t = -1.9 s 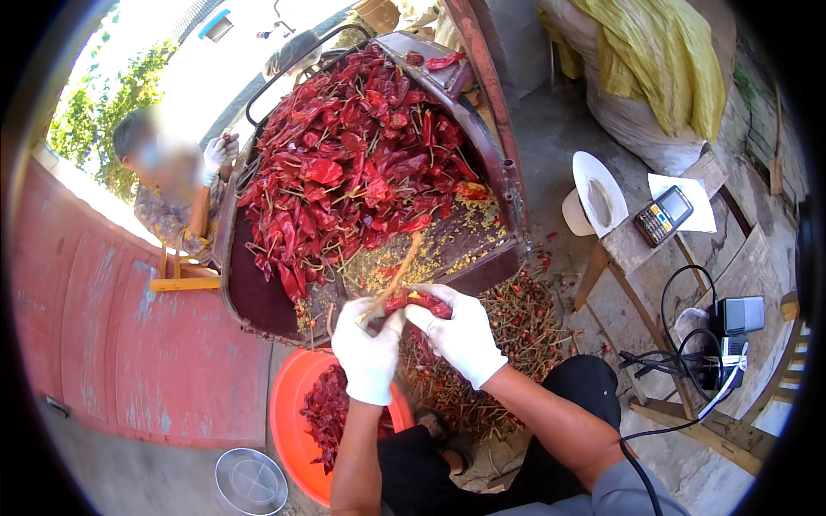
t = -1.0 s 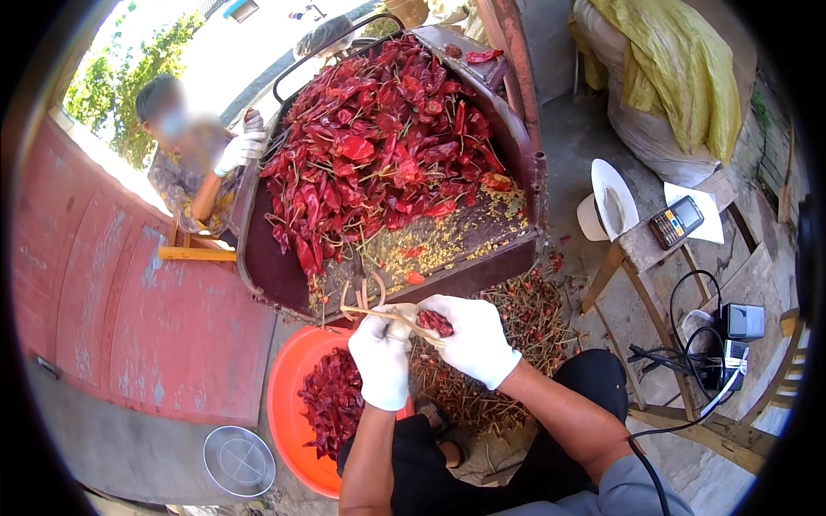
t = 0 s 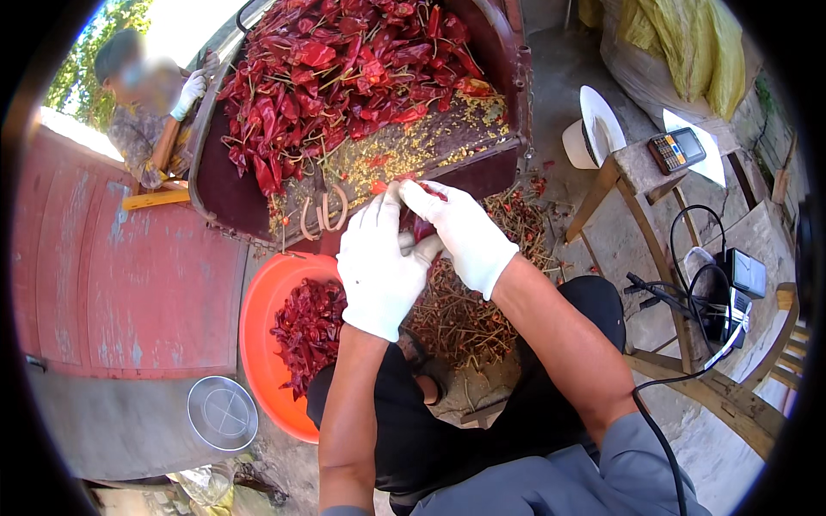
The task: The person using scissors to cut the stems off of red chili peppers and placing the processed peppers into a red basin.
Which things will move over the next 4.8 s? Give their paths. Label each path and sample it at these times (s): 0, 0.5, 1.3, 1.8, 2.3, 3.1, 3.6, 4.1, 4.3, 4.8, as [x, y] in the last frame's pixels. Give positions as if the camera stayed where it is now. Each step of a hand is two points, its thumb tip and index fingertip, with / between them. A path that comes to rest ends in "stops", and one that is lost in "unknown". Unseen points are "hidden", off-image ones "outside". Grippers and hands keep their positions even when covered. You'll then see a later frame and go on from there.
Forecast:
handful of dried red chili peppers: [418, 213] [369, 228] hidden hidden hidden hidden hidden hidden hidden hidden
dried red chili pepper with long stem: hidden hidden hidden hidden [327, 178] [374, 237] [373, 245] [373, 253] [362, 292] [406, 224]
left hand: [422, 239]/[394, 188] [362, 253]/[349, 224] [290, 194]/[274, 176] [353, 170]/[351, 141] [327, 190]/[311, 158] [351, 230]/[375, 214] [372, 247]/[369, 225] [351, 230]/[367, 232] [346, 224]/[363, 232] [302, 216]/[282, 219]
right hand: [402, 184]/[395, 201] [354, 245]/[359, 242] [378, 231]/[377, 226] [371, 229]/[372, 224] [390, 218]/[383, 209] [365, 259]/[369, 205] [371, 256]/[387, 232] [369, 273]/[387, 257] [360, 299]/[372, 283] [391, 235]/[381, 224]

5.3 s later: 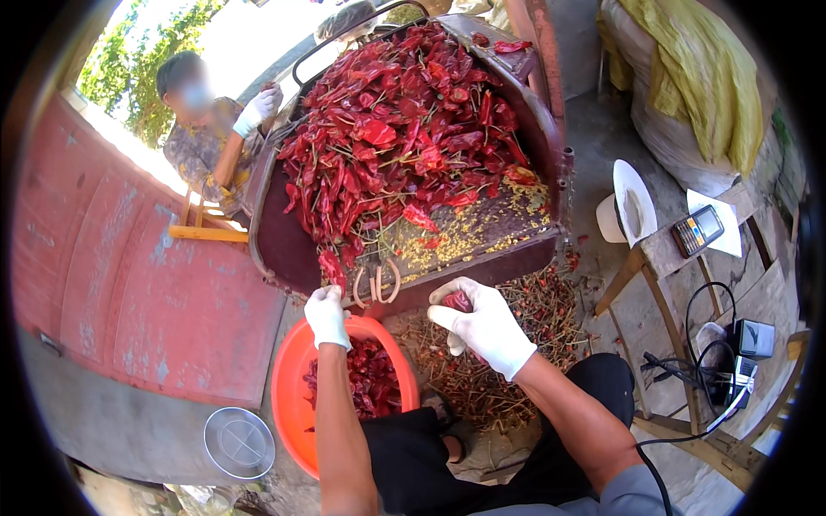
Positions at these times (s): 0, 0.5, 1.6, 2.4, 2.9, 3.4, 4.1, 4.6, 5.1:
dried red chili pepper with long stem: [456, 303] [462, 302] [442, 339] hidden hidden hidden hidden hidden hidden
slender dried red chili pepper: [332, 270] [446, 298] [423, 352] hidden hidden hidden hidden hidden hidden
bright red dried chili pepper: [419, 218] [419, 218] [419, 218] [415, 216] [450, 288] [454, 317] [458, 307] [450, 312] [451, 321]
left hand: [338, 286]/[341, 287] [443, 334]/[439, 322] [359, 283]/[374, 289] [406, 214]/[396, 215] [439, 301]/[432, 294] [436, 312]/[428, 307] [425, 297]/[428, 307] [412, 296]/[424, 300] [405, 288]/[404, 300]
right hand: [433, 311]/[436, 303] [436, 304]/[441, 285] [415, 345]/[415, 340] [443, 297]/[438, 300] [455, 292]/[453, 271] [455, 313]/[448, 293] [438, 317]/[442, 293] [436, 319]/[436, 324] [429, 334]/[418, 327]

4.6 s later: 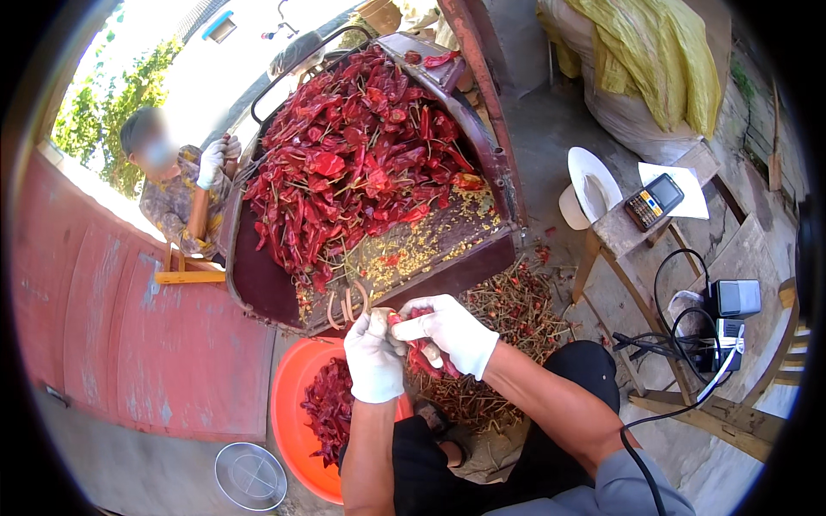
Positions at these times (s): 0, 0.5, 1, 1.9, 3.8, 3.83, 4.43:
bright red dried chili pepper: [408, 320] [404, 327] [419, 307] [421, 308] [423, 320] [425, 320] [378, 355]
left hand: [376, 310]/[388, 312] [375, 304]/[376, 316] [379, 206]/[374, 168] [363, 285]/[356, 265] [438, 340]/[391, 294] [442, 338]/[394, 293] [391, 357]/[365, 328]
right hand: [399, 328]/[400, 333] [390, 342]/[382, 337] [397, 332]/[384, 323] [404, 323]/[406, 318] [420, 275]/[412, 290] [423, 275]/[411, 290] [376, 350]/[371, 341]

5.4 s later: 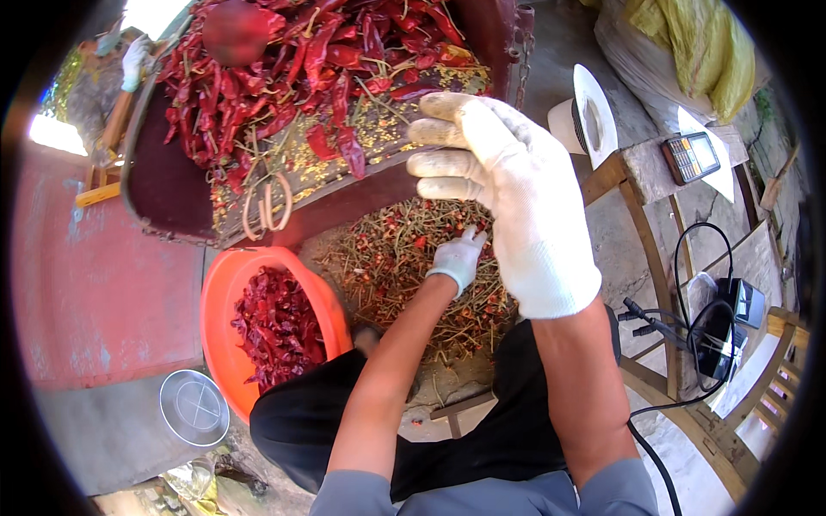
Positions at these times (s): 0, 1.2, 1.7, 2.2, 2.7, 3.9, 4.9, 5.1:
dried red chili peppers with stems: hidden hidden hidden [296, 170] [345, 200] [329, 274] [345, 208] [343, 213]
left hand: [463, 259]/[476, 236] [249, 320]/[237, 299] [355, 152]/[325, 145] [293, 168]/[287, 164] [348, 232]/[342, 213] [252, 244]/[290, 233] [310, 259]/[317, 246] [317, 273]/[324, 260]
right hand: [467, 99]/[424, 108] [462, 96]/[427, 91] [460, 102]/[429, 99] [405, 132]/[383, 133] [337, 221]/[361, 184] [305, 261]/[297, 271] [327, 214]/[317, 211] [329, 220]/[321, 222]

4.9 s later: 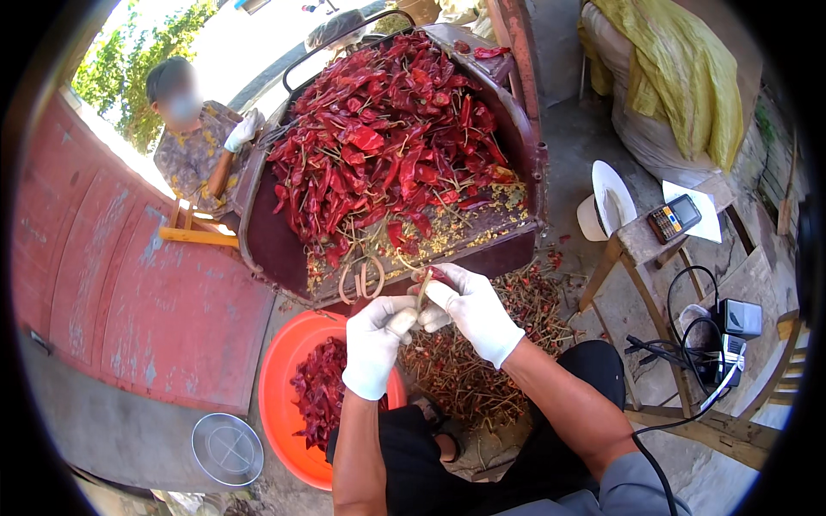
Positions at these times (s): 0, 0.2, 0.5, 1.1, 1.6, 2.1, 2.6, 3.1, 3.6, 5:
dried red chili peppers with stems: [436, 280] [435, 283] [422, 309] [403, 325] [428, 287] [428, 285] [429, 290] [430, 302] [444, 286] hidden
left hand: [412, 310]/[413, 305] [415, 319]/[417, 315] [396, 308]/[401, 293] [379, 301]/[396, 306] [373, 314]/[371, 301] [408, 320]/[398, 292] [396, 308]/[395, 299] [408, 318]/[402, 310] [392, 308]/[386, 301] [421, 320]/[401, 293]
right hand: [426, 282]/[416, 281] [427, 286]/[419, 288] [415, 311]/[407, 323] [409, 338]/[419, 331] [419, 297]/[409, 289] [424, 295]/[413, 281] [415, 303]/[409, 294] [418, 301]/[417, 296] [420, 291]/[415, 290] [408, 288]/[398, 299]

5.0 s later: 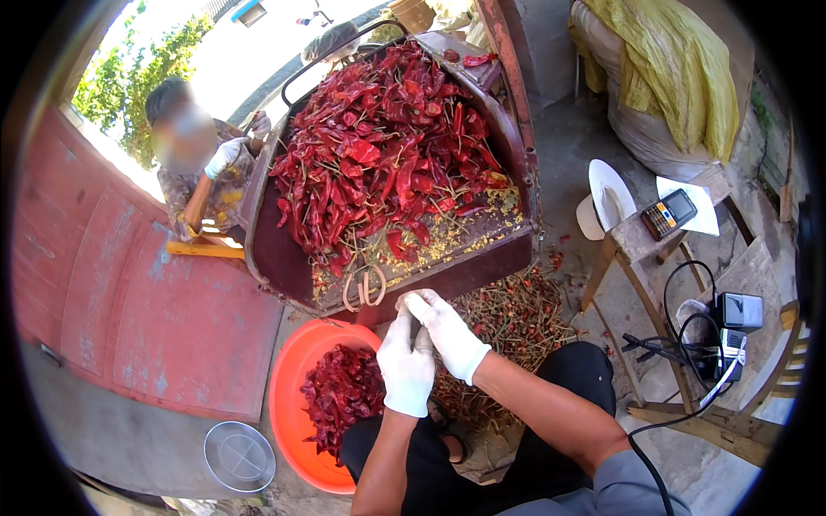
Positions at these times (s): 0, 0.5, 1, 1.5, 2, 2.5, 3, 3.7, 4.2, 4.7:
small dried red chili pepper: hidden hidden [395, 238] [398, 274] [422, 298] [423, 318] [402, 317] hidden hidden hidden
dark red dried chili pepper: hidden hidden hidden hidden [401, 240] [401, 240] [401, 240] [388, 244] [432, 282] [429, 295]
left hand: [424, 324]/[405, 298] [323, 353]/[316, 338] [410, 254]/[397, 247] [391, 281]/[389, 268] [402, 302]/[407, 289] [413, 309]/[415, 311] [378, 265]/[385, 269] [380, 257]/[376, 257] [419, 314]/[415, 307] [421, 311]/[414, 289]
right hand: [411, 293]/[402, 304] [381, 332]/[379, 336] [400, 312]/[400, 318] [420, 286]/[418, 274] [420, 304]/[412, 311] [421, 330]/[430, 325] [404, 321]/[393, 320] [423, 287]/[413, 286] [415, 296]/[424, 279] [425, 312]/[422, 296]

